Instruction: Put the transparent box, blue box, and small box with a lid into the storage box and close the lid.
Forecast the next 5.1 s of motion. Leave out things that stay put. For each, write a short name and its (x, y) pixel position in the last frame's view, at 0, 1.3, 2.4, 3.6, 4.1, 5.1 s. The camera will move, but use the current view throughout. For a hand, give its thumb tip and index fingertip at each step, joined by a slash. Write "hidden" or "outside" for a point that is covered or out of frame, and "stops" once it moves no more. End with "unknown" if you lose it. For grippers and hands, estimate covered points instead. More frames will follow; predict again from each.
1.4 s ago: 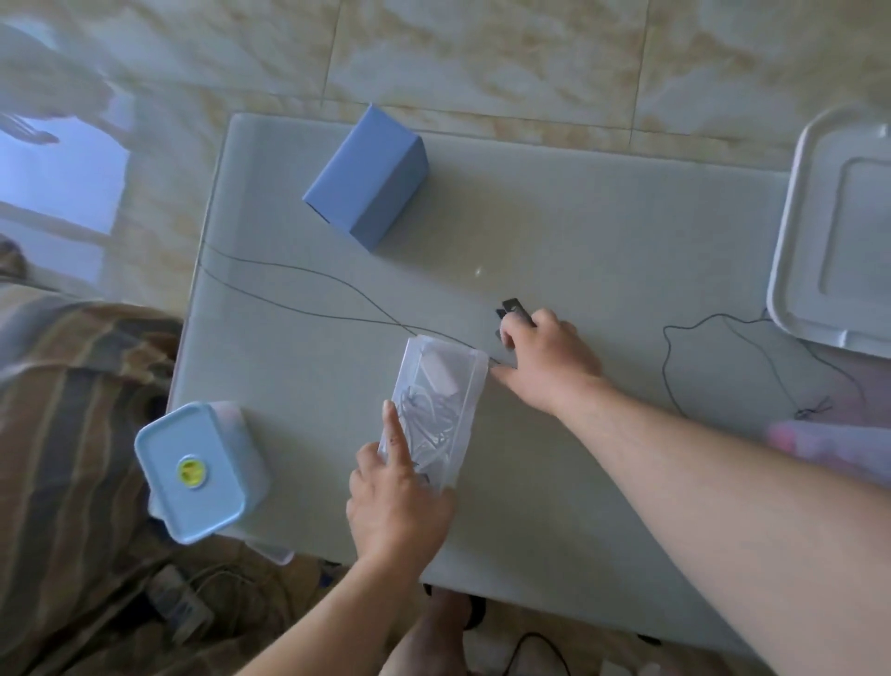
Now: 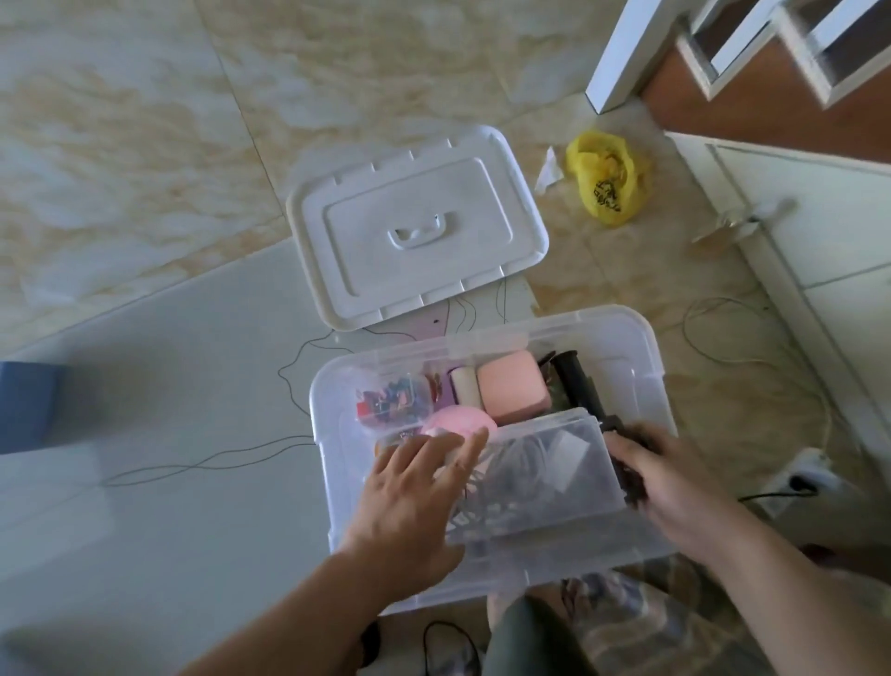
transparent box with white cables: (529, 477) (528, 380) (534, 388) (512, 355) stops
blue cardboard box: (20, 406) (20, 406) (20, 406) (20, 406) (18, 397) (122, 566)
round pink container: (459, 426) (461, 453) (468, 489) hidden hidden (445, 491)
small black stapler-like object: (626, 460) (560, 458) hidden hidden hidden hidden
left hand: (459, 539)/(476, 429) (456, 464)/(418, 432) (483, 533)/(454, 450) (59, 553)/(37, 510) (2, 503)/outside (7, 570)/(51, 528)
right hand: (601, 436)/(600, 447) (541, 466)/(545, 441) (546, 435)/(513, 398) (136, 482)/(110, 446) (19, 422)/outside (91, 555)/(131, 534)

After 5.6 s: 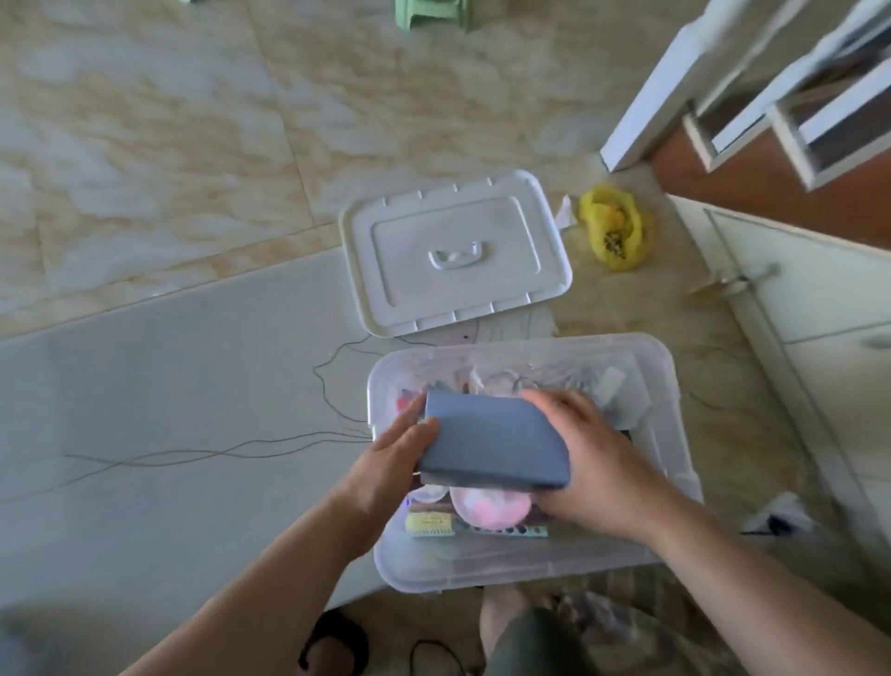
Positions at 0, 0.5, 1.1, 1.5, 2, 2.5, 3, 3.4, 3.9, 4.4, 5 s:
blue cardboard box: (494, 440) (597, 492) (580, 447) (588, 447) stops
small light-blue lidded box with yellow valve: outside outside outside outside outside outside (55, 605) (152, 462) (483, 414) (445, 432) (445, 420)
left hand: (436, 415)/(435, 388) (559, 495)/(568, 422) (539, 476)/(562, 417) (474, 479)/(489, 418) (2, 632)/outside outside outside (84, 556)/(66, 464) (410, 461)/(453, 368) (421, 490)/(421, 377) (378, 410)/(441, 352)
right hand: (531, 495)/(523, 395) (649, 519)/(635, 452) (596, 484)/(619, 415) (530, 496)/(529, 428) (144, 566)/(125, 514) outside (88, 594)/(7, 569) (183, 504)/(142, 394) (497, 486)/(529, 361) (484, 473)/(485, 367) (480, 460)/(495, 443)

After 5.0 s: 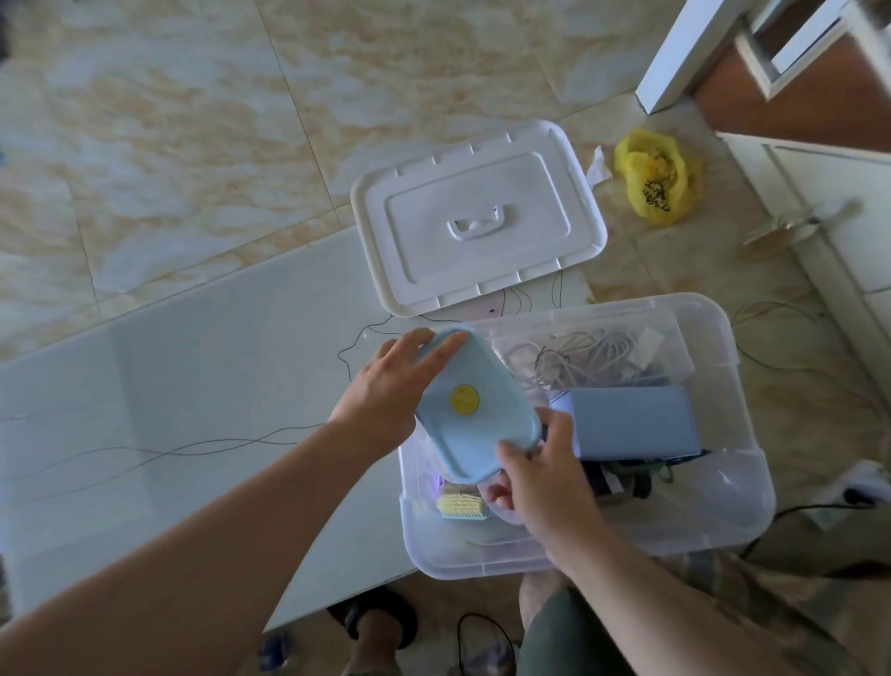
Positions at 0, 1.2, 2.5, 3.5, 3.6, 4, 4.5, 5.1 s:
small light-blue lidded box with yellow valve: (466, 401) (456, 405) (440, 443) hidden hidden hidden hidden hidden
white storage box lid with handle: (477, 217) (477, 217) (471, 229) (561, 405) (564, 434) (571, 432) (522, 409) (415, 359)
large clear plastic storage box: (582, 436) (582, 436) (582, 436) (582, 436) (576, 436) (555, 437) (527, 437) (424, 388)
left hand: (393, 396)/(455, 330) (476, 454)/(482, 373) (421, 284)/(372, 264) (389, 342)/(384, 307) (398, 371)/(402, 338) (416, 380)/(392, 342) (379, 365)/(350, 327) (325, 377)/(277, 338)
right hand: (504, 445)/(519, 425) (496, 465)/(492, 412) (575, 250)/(592, 194) (745, 320)/(750, 267) (739, 380)/(734, 310) (725, 371)/(735, 330) (683, 343)/(715, 308) (536, 323)/(538, 278)

